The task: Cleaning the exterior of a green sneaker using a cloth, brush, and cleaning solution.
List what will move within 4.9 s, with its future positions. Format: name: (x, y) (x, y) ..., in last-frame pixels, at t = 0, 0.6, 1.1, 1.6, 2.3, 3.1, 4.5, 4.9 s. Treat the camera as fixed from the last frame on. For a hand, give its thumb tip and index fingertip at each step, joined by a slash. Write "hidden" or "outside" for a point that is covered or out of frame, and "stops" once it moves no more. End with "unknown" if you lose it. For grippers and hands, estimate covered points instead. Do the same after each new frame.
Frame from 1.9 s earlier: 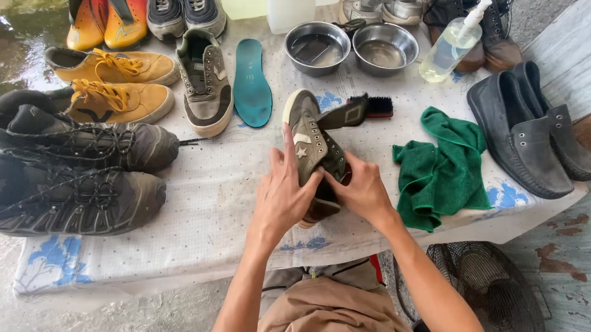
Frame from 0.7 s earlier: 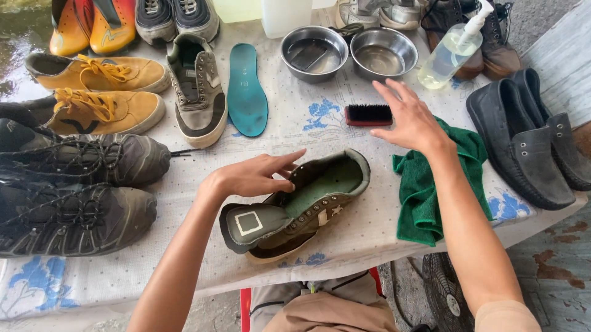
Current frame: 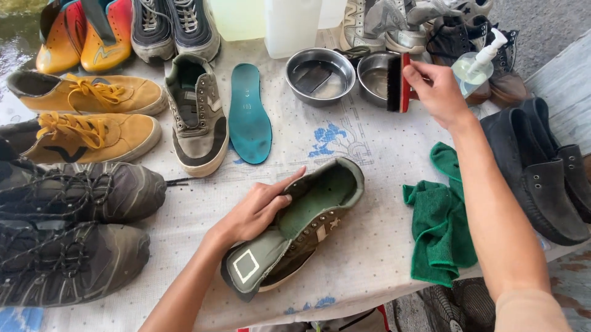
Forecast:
olive green sneaker: (295, 227) (292, 224) (293, 224) (294, 224) (291, 222) (292, 223) (304, 210) (303, 208)
red brush with black bristles: (398, 82) (309, 69) (313, 82) (310, 83) (312, 87) (308, 58) (328, 46) (323, 41)
left hand: (285, 198)/(305, 171) (283, 193)/(303, 166) (284, 198)/(303, 165) (282, 201)/(298, 169) (283, 197)/(301, 164) (281, 198)/(301, 163) (297, 183)/(315, 156) (294, 181)/(310, 156)
right hand: (408, 64)/(404, 62) (317, 68)/(306, 56) (327, 96)/(307, 82) (323, 95)/(306, 84) (341, 75)/(306, 85) (326, 73)/(307, 48) (331, 44)/(346, 67) (329, 47)/(324, 47)

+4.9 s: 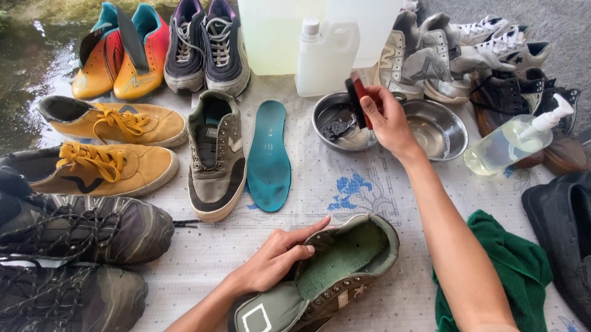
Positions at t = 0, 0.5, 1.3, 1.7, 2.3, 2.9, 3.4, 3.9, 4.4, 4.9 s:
olive green sneaker: (316, 279) (302, 272) stops
red brush with black bristles: (358, 101) (354, 99) (353, 104) (352, 106) (352, 105) (360, 92) (354, 97) (367, 89) (362, 98) (354, 104)
left hand: (310, 246)/(330, 217) (300, 239)/(320, 213) (277, 216)/(276, 186) (293, 215)/(274, 170) (284, 217)/(299, 198) (280, 210)/(280, 184) (284, 216)/(287, 191) (279, 212)/(279, 186) stops
right hand: (364, 101)/(357, 96) (357, 104)/(358, 93) (354, 104)/(358, 94) (353, 106)/(358, 94) (353, 105)/(358, 92) (362, 101)/(364, 83) (351, 107)/(359, 88) (361, 99)/(374, 78) (357, 108)/(366, 87) (351, 113)/(358, 94)

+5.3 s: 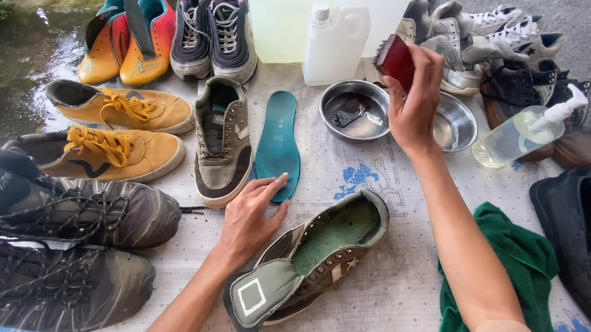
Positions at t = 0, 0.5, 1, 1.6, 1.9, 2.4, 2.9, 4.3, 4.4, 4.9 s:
red brush with black bristles: (394, 62) (375, 76) (380, 72) (367, 80) (369, 82) (377, 77) (373, 85) (378, 80) (391, 68) (403, 58)
left hand: (287, 202)/(286, 174) (288, 203)/(288, 175) (288, 203)/(288, 173) (288, 203)/(288, 175) (289, 203)/(291, 175) (289, 203)/(292, 181) (299, 207)/(296, 176) (276, 204)/(302, 183) (277, 198)/(297, 176) (302, 213)/(312, 189)
right hand: (392, 79)/(408, 45) (376, 90)/(385, 60) (376, 86)/(390, 60) (362, 93)/(378, 65) (363, 94)/(377, 72) (374, 88)/(387, 65) (372, 94)/(378, 75) (376, 89)/(385, 61) (390, 85)/(404, 50) (403, 76)/(419, 39)

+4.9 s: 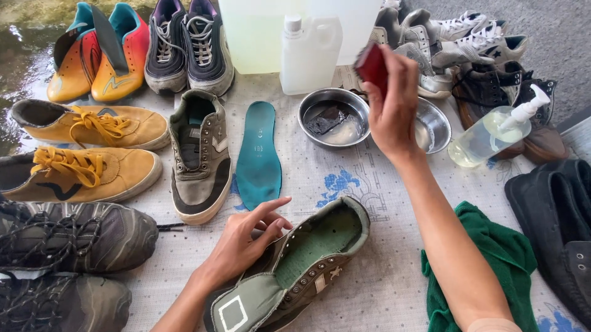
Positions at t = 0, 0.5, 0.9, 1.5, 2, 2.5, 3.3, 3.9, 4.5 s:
red brush with black bristles: (371, 66) (350, 82) (346, 94) (346, 91) (343, 94) (343, 92) (338, 98) stops
left hand: (282, 224)/(291, 199) (280, 226)/(296, 206) (292, 256)/(296, 240) (284, 237)/(286, 239) (283, 240)/(292, 218) (279, 223)/(275, 194) (265, 207)/(262, 182) (270, 213)/(265, 186) (311, 232)/(316, 198)
right hand: (372, 84)/(385, 48) (352, 97)/(359, 66) (343, 102)/(353, 78) (344, 101)/(352, 75) (340, 103)/(347, 75) (342, 102)/(347, 75) (336, 108)/(340, 81) stops

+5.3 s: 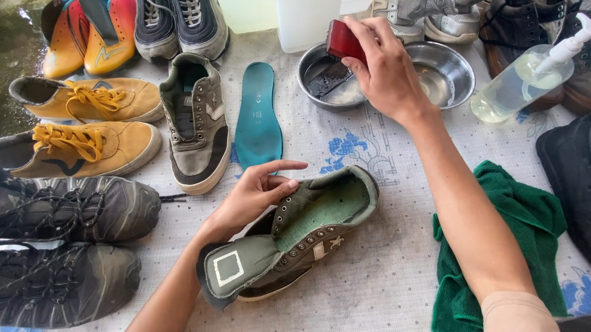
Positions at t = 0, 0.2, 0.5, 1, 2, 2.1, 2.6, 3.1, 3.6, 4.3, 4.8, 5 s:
olive green sneaker: (290, 236) (290, 236) (289, 236) (290, 240) (289, 236) (290, 238) (291, 243) (292, 230) (299, 244) (295, 238) (293, 232) (292, 222)
red brush with black bristles: (344, 42) (338, 55) (344, 43) (359, 27) (348, 39) (348, 41) (345, 43) (343, 45) (345, 38) stops
left hand: (297, 183)/(310, 168) (297, 183)/(310, 166) (296, 184)/(309, 165) (308, 228)/(310, 164) (294, 198)/(308, 165) (296, 200)/(309, 168) (302, 204)/(317, 164) (307, 298)/(307, 237) (311, 293)/(351, 279) (298, 281)/(333, 264) (287, 274)/(327, 266) (284, 262)/(293, 234)
right hand: (345, 58)/(348, 18) (337, 70)/(339, 35) (342, 55)/(351, 22) (354, 39)/(370, 5) (344, 49)/(354, 15) (343, 50)/(352, 17) (344, 53)/(343, 19) (341, 56)/(340, 22) (342, 48)/(348, 11) (342, 54)/(352, 19) (338, 59)/(349, 27) (339, 56)/(349, 23)

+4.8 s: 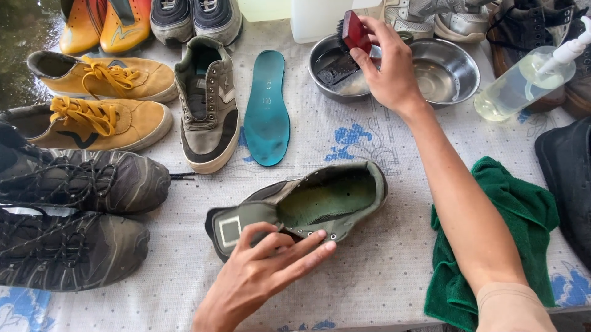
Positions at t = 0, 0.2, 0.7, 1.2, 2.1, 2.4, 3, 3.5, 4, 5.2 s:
olive green sneaker: (297, 210) (297, 201) (291, 204) (282, 211) (284, 211) (286, 211) (291, 212) (285, 209) (288, 213) (293, 219)
red brush with black bristles: (353, 33) (355, 30) outside (355, 23) (389, 115) (407, 123) (352, 166) (329, 174) (321, 167) (318, 159)
left hand: (290, 247)/(329, 240) (287, 237)/(298, 208) (261, 238)/(245, 182) (252, 235)/(235, 195) (257, 244)/(248, 181) (258, 243)/(247, 181) (296, 198)/(298, 130) (290, 179)/(290, 115) (297, 179)/(298, 115) (295, 174)/(287, 115)
right hand: (349, 48)/(360, 18) (350, 45)/(360, 14) (377, 14)/outside (352, 32)/(358, 10) (399, 124)/(419, 93) (418, 134)/(445, 104) (347, 183)/(383, 132) (326, 190)/(331, 155) (319, 185)/(322, 149) (317, 176)/(319, 141)

